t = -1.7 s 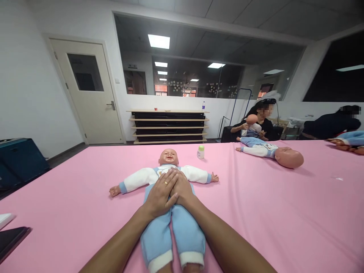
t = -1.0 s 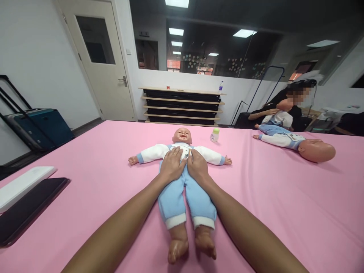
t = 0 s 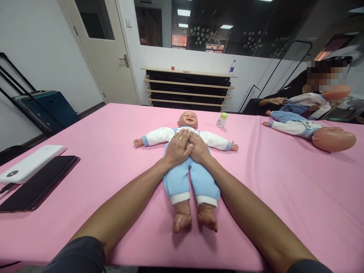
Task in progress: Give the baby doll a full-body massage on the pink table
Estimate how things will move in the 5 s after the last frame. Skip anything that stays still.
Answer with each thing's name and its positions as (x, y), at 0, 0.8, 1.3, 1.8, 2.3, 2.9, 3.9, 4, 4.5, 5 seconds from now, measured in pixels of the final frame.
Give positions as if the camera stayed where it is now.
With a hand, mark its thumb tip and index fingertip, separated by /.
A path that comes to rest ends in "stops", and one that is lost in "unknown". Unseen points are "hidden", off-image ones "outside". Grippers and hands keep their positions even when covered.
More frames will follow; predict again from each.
left hand: (192, 145)/(193, 132) (193, 145)/(196, 133) (187, 140)/(191, 134) (179, 139)/(180, 129) (190, 145)/(196, 138) (180, 139)/(180, 131) (192, 146)/(197, 136) (194, 148)/(201, 141) (186, 140)/(188, 133) (180, 138)/(181, 130)
right hand: (186, 142)/(183, 133) (196, 138)/(196, 140) (193, 141)/(188, 138) (185, 143)/(180, 136) (199, 138)/(197, 138) (189, 144)/(183, 141) (204, 138)/(204, 132) (205, 137)/(206, 129) (197, 139)/(194, 131) (186, 146)/(178, 139)

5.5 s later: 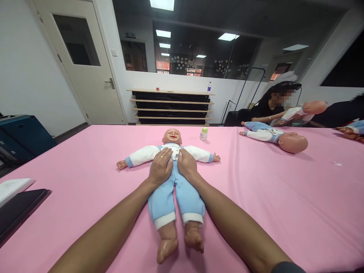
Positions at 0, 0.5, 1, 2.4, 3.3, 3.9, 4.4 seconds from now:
left hand: (172, 160)/(175, 151) (173, 157)/(175, 150) (165, 155)/(164, 146) (163, 154)/(161, 147) (176, 163)/(182, 156) (163, 153)/(163, 146) (169, 157)/(168, 146)
right hand: (181, 155)/(178, 151) (179, 157)/(174, 155) (169, 165)/(163, 164) (168, 164)/(162, 160) (185, 153)/(183, 148) (170, 161)/(163, 157) (178, 153)/(176, 148)

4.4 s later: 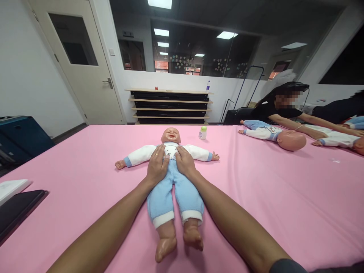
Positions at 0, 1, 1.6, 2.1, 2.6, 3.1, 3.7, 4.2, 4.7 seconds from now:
left hand: (168, 156)/(167, 145) (164, 156)/(165, 148) (169, 159)/(172, 149) (176, 162)/(182, 154) (166, 156)/(168, 149) (166, 158)/(170, 150) (174, 158)/(178, 152) (162, 153)/(159, 147) (170, 158)/(171, 147)
right hand: (177, 153)/(175, 147) (173, 160)/(167, 156) (173, 155)/(169, 150) (186, 154)/(183, 150) (176, 158)/(170, 154) (176, 156)/(170, 151) (184, 154)/(180, 150) (170, 162)/(162, 158) (173, 155)/(171, 148)

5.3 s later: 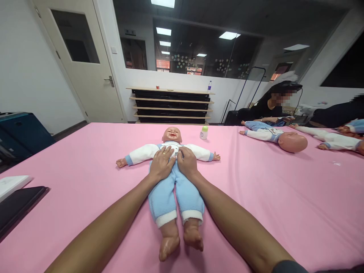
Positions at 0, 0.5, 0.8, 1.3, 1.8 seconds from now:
left hand: (174, 157)/(175, 149) (166, 153)/(161, 144) (171, 157)/(171, 145) (174, 157)/(177, 151) (167, 153)/(166, 147)
right hand: (180, 152)/(177, 150) (172, 157)/(168, 153) (178, 152)/(175, 147) (183, 152)/(180, 148) (174, 157)/(169, 154)

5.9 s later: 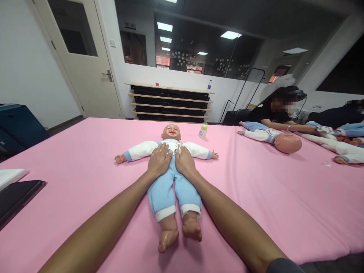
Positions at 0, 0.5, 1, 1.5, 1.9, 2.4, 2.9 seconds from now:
left hand: (171, 152)/(170, 145) (160, 149)/(160, 144) (147, 149)/(145, 145) (144, 149)/(142, 140) (175, 180)/(172, 160) (158, 218)/(169, 199) (181, 223)/(196, 203)
right hand: (178, 151)/(181, 146) (187, 150)/(186, 146) (198, 149)/(199, 147) (203, 150)/(205, 148) stops

